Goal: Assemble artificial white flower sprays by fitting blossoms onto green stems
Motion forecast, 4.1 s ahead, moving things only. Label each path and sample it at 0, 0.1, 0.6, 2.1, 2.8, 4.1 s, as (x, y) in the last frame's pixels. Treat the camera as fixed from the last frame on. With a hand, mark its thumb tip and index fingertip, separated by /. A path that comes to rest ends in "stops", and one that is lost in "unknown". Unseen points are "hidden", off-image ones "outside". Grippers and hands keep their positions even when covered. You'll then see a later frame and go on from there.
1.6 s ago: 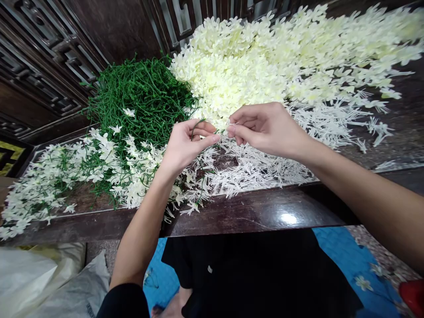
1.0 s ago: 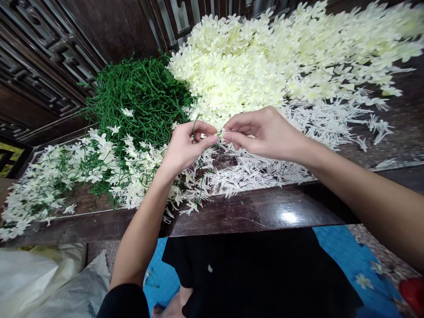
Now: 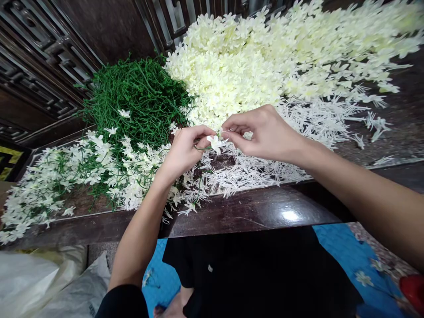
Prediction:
green branching stem with white blossoms: (208, 145) (209, 146) (216, 150) (219, 152) (192, 122) (202, 143)
left hand: (208, 141)/(218, 141) (210, 140)/(218, 141) (211, 134)/(216, 140) (206, 135)/(214, 145) (183, 111)/(196, 101) (190, 152)/(202, 147)
right hand: (221, 136)/(217, 142) (221, 136)/(218, 142) (223, 134)/(220, 141) (212, 147)/(227, 146) (220, 110)/(230, 122) (227, 111)/(236, 111)

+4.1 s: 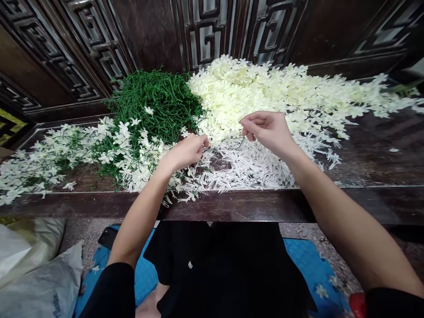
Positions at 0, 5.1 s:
green branching stem with white blossoms: (208, 147) (197, 135)
left hand: (196, 152)/(207, 150) (195, 138)/(195, 138)

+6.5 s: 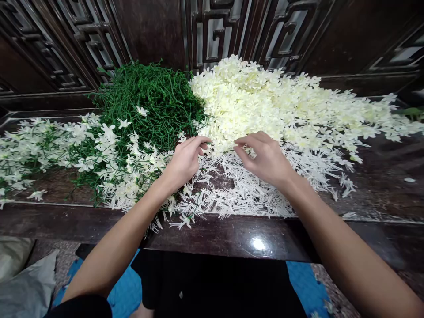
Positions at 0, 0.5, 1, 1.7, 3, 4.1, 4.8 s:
green branching stem with white blossoms: (208, 146) (208, 153) (212, 158) (217, 155) (215, 161) (217, 165) (216, 167)
small white blossom: hidden (214, 155) (220, 155) (217, 153) (221, 155) (221, 159) (221, 162)
left hand: (195, 150)/(210, 145) (203, 154)/(211, 155) (214, 161)/(217, 157) (210, 157)/(217, 156) (220, 163)/(222, 148) (219, 161)/(225, 159) (220, 163)/(223, 160)
right hand: (234, 147)/(228, 146) (222, 165)/(213, 160) (226, 160)/(221, 164) (232, 173)/(235, 177) (226, 162)/(224, 164) stops

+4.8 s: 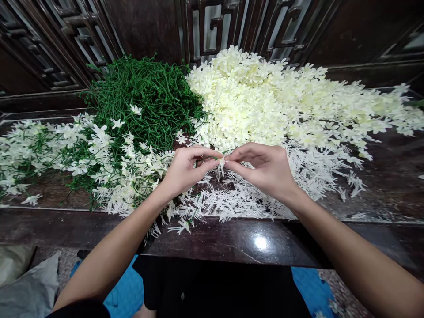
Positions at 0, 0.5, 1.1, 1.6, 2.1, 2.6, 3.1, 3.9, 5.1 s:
green branching stem with white blossoms: (216, 168) (216, 166) (219, 157) (220, 161) (220, 165) (220, 167) (219, 168) (222, 161) (195, 143)
small white blossom: (221, 163) (222, 160) (229, 156) (225, 160) (224, 162) (223, 163) (222, 165) (227, 160) hidden
left hand: (221, 163)/(224, 160) (222, 163)/(223, 158) (218, 158)/(222, 163) (220, 162)/(223, 170) (219, 165)/(221, 176) (216, 166)/(217, 177) (213, 167)/(216, 179) (218, 164)/(224, 166) (196, 141)/(196, 138)
right hand: (225, 163)/(227, 164) (215, 169)/(217, 168) (223, 159)/(228, 162) (225, 164)/(224, 169) (225, 168)/(223, 176) (225, 168)/(226, 178) (227, 168)/(221, 175) (223, 170)/(219, 166) (223, 176)/(217, 176)

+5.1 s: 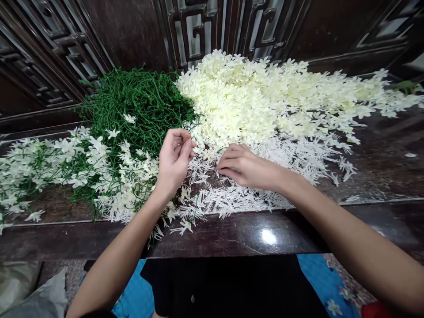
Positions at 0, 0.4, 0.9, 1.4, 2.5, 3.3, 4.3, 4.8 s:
green branching stem with white blossoms: (188, 145) (197, 152) (198, 153) (202, 156) (205, 158) (206, 158) stops
left hand: (189, 143)/(189, 140) (202, 159)/(207, 153) (202, 163)/(203, 166) (205, 163)/(208, 157) (215, 159)/(217, 154) (217, 160)/(217, 156) stops
right hand: (220, 174)/(214, 175) (222, 164)/(213, 163) (229, 156)/(216, 154) (224, 154)/(218, 156) (219, 158)/(217, 159) (220, 161)/(221, 161) (221, 162)/(218, 169) (222, 161)/(217, 168)

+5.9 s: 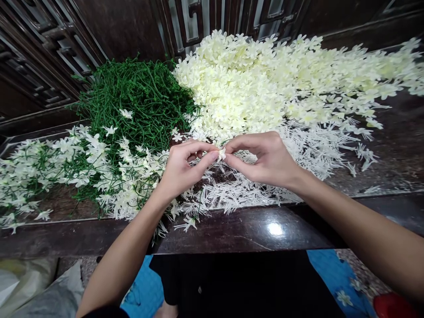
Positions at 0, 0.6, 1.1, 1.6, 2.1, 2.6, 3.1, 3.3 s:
left hand: (219, 155)/(221, 154) (220, 154)/(220, 155) (210, 139)/(200, 139) (220, 162)/(215, 155) (209, 154)/(212, 146) (214, 156)/(217, 150) (213, 155)/(219, 158) (213, 154)/(217, 157)
right hand: (225, 158)/(223, 167) (214, 160)/(221, 161) (215, 164)/(222, 166) (217, 158)/(223, 157) (220, 154)/(225, 155) (217, 159)/(226, 163) (222, 155)/(222, 163) (222, 155)/(220, 165)

